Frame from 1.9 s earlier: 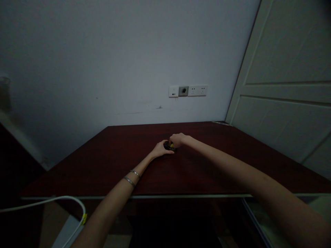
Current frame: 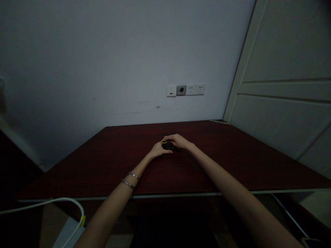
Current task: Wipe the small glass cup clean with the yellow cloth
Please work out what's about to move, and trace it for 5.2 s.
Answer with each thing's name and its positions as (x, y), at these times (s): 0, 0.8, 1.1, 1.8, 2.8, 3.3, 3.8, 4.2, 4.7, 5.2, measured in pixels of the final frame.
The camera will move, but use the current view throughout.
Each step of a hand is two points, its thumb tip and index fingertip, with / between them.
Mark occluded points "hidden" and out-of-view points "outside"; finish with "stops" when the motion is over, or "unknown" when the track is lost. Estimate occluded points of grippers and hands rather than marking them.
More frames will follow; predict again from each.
yellow cloth: (166, 142) (172, 141) (173, 142) (174, 144) (179, 136) (175, 138) (167, 127) (168, 140) (164, 144) (164, 145)
right hand: (171, 142)/(163, 140) (175, 142)/(169, 140) (177, 145)/(170, 141) (176, 152)/(171, 148) (181, 132)/(181, 130) (178, 135)/(178, 133) (170, 151)/(174, 133) (168, 151)/(175, 135) stops

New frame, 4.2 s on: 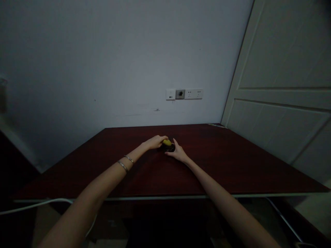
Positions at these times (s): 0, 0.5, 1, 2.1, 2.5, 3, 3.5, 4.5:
yellow cloth: (166, 143) (162, 146) (162, 147) (173, 129) (174, 129) (177, 134) (164, 144) (171, 144)
left hand: (162, 144)/(169, 140) (158, 147)/(167, 147) (160, 148)/(163, 149) (171, 127)/(174, 124) (175, 125)/(176, 122) (165, 137)/(161, 132) (168, 156)/(166, 145) (168, 153)/(165, 145)
right hand: (166, 153)/(173, 137) (166, 153)/(172, 138) (165, 153)/(172, 138) (167, 154)/(170, 139) (177, 136)/(177, 123) (177, 133)/(176, 128) (166, 146)/(160, 145) (176, 142)/(172, 144)

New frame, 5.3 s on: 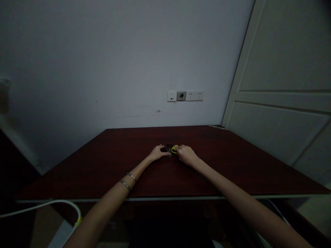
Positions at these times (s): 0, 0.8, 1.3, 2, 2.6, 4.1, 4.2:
small clear glass cup: (168, 149) (167, 148) (165, 148) (167, 150) (168, 149) (172, 142) (169, 142)
yellow cloth: (175, 149) (172, 151) (174, 152) (166, 148) (176, 147) (186, 138) (184, 137)
left hand: (170, 155)/(168, 147) (169, 154)/(168, 148) (170, 155)/(168, 147) (170, 155)/(168, 148) (170, 155)/(167, 147) (174, 151)/(171, 139) (174, 149)/(168, 137)
right hand: (180, 153)/(176, 151) (176, 154)/(173, 152) (174, 151)/(169, 147) (171, 150)/(162, 149) (183, 146)/(173, 146) (186, 135)/(186, 133) (185, 134)/(184, 132)

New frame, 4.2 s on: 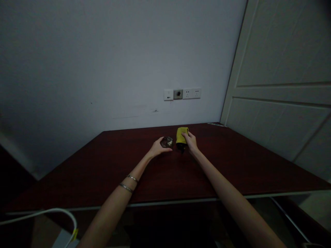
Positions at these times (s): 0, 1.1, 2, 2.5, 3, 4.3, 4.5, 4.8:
yellow cloth: (182, 136) (166, 140) (169, 139) (169, 139) (169, 140) (168, 139) (169, 139) (172, 141)
right hand: (183, 133)/(182, 132) (166, 140)/(165, 136) (169, 139)/(168, 135) (170, 138)/(169, 135) (167, 143)/(167, 135) (167, 143)/(167, 135) (168, 141)/(168, 134) (172, 138)/(170, 135)

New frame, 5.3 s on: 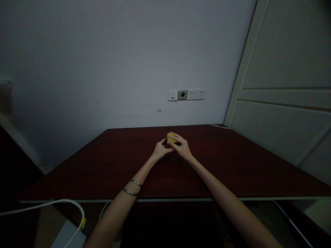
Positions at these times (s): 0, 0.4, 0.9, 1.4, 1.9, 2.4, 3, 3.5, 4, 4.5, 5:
yellow cloth: (171, 138) (171, 137) (171, 137) (174, 139) (175, 140) (175, 140) (179, 143) (175, 141) (177, 142) (176, 142) (173, 141)
left hand: (175, 150)/(172, 139) (174, 149)/(171, 140) (174, 150)/(171, 141) (174, 149)/(171, 139) (173, 148)/(171, 138) (173, 149)/(170, 137) (174, 151)/(171, 138) (167, 140)/(169, 143) (169, 145)/(167, 137) (172, 149)/(170, 139) (172, 149)/(168, 136)
right hand: (170, 142)/(169, 136) (169, 141)/(168, 135) (168, 137)/(168, 134) (173, 138)/(171, 133) (174, 137)/(173, 132) (174, 139)/(173, 133) (176, 136)/(175, 133) (169, 148)/(172, 131) (170, 143)/(175, 132) (169, 144)/(172, 132) (172, 140)/(171, 131)

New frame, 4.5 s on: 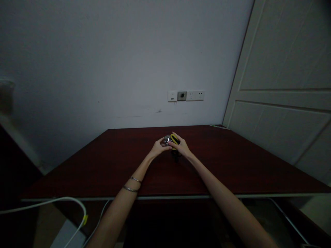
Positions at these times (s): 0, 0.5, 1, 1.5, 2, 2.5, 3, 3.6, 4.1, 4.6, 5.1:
yellow cloth: (175, 141) (173, 140) (172, 139) (173, 138) (168, 142) (174, 140) (174, 141) (175, 141) (177, 144) stops
right hand: (169, 142)/(172, 132) (172, 139)/(171, 131) (170, 136)/(168, 130) (171, 136)/(168, 130) (168, 144)/(164, 136) (173, 138)/(171, 133) (173, 136)/(171, 132) (172, 141)/(169, 134) (176, 135)/(174, 132) stops

